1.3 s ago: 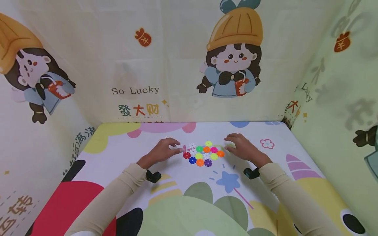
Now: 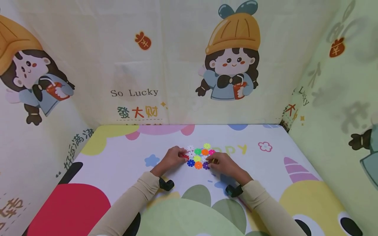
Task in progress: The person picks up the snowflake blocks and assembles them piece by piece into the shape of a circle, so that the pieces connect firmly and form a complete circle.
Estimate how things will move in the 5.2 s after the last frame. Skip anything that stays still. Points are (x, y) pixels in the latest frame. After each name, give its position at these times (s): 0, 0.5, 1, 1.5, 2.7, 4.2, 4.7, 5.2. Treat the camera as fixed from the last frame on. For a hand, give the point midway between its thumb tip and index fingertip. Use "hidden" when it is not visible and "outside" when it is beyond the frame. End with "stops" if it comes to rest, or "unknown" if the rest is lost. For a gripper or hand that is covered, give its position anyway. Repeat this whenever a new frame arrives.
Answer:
red snowflake block: (186, 158) (186, 159) (187, 157) (191, 160) (192, 162) stops
purple snowflake block: (206, 165) (206, 166) (207, 165) (208, 166) (204, 160) (199, 163) (198, 161) (198, 160)
left hand: (186, 157) (186, 162) (189, 161) (191, 160) (191, 160) (195, 162) stops
right hand: (207, 165) (205, 168) (206, 169) (207, 167) (205, 162) (201, 165) (199, 164) (202, 161)

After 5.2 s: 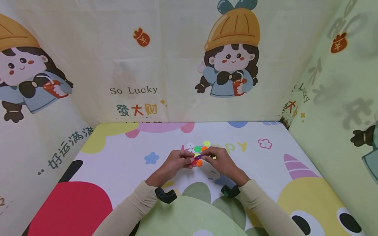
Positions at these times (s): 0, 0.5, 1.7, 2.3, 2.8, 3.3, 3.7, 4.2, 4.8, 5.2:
red snowflake block: (193, 162) (190, 161) (191, 168) (191, 169) stops
orange snowflake block: hidden hidden (219, 153) (218, 152) (207, 150) (200, 154) (198, 156) stops
right hand: (202, 158) (210, 156) (219, 154) (220, 151) (209, 150) (201, 152) (199, 154) (198, 154) (198, 151) (198, 155)

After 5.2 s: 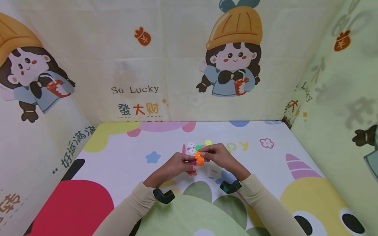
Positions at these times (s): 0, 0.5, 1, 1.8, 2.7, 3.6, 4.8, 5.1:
red snowflake block: (192, 171) (192, 172) (192, 170) (180, 167) (181, 168) (182, 168) (186, 169) (186, 170)
purple snowflake block: (194, 163) (194, 164) (194, 164) (183, 161) (184, 161) (185, 163) (188, 164) (189, 165)
orange snowflake block: (199, 157) (197, 158) (198, 158) (189, 157) (188, 156) (189, 157) (191, 159) (193, 159)
yellow snowflake block: (213, 156) (213, 156) (213, 156) (213, 156) (213, 156) (213, 156) (209, 157) (204, 157)
left hand: (197, 164) (197, 170) (196, 163) (190, 154) (187, 156) (188, 157) (192, 159) (193, 159)
right hand: (200, 154) (197, 157) (198, 156) (209, 152) (216, 155) (214, 159) (208, 159) (206, 157)

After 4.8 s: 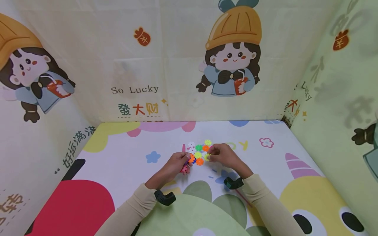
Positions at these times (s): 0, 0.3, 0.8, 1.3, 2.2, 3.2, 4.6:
yellow snowflake block: (209, 157) (204, 156) (200, 156) (198, 156) (196, 157) (190, 155) (189, 156)
right hand: (208, 158) (205, 157) (202, 157) (200, 158) (200, 159) (218, 149) (215, 150)

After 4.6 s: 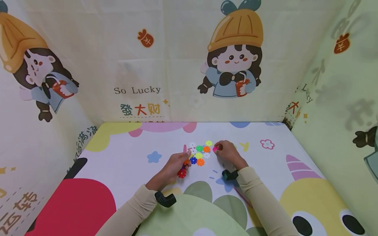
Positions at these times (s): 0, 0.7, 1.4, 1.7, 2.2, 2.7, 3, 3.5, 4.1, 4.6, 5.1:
pink snowflake block: (215, 149) (216, 150) (214, 150) (208, 149) (200, 150) (199, 154) (197, 153) (198, 154) (197, 154) (195, 152) (191, 156)
right hand: (216, 151) (216, 151) (215, 150) (210, 149) (200, 150) (198, 152) (198, 151) (199, 154) (198, 154) (201, 149) (209, 154)

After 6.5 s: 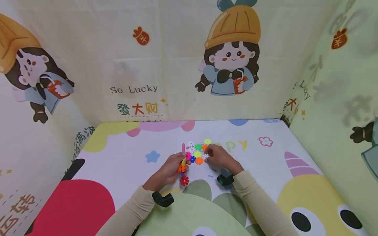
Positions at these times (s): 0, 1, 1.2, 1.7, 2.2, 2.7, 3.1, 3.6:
white snowflake block: (206, 157) (198, 154) (196, 154) (195, 155) (194, 158) (194, 159) (193, 154) (187, 152)
right hand: (205, 159) (201, 154) (199, 156) (197, 157) (196, 160) (195, 162) (195, 158) (201, 160)

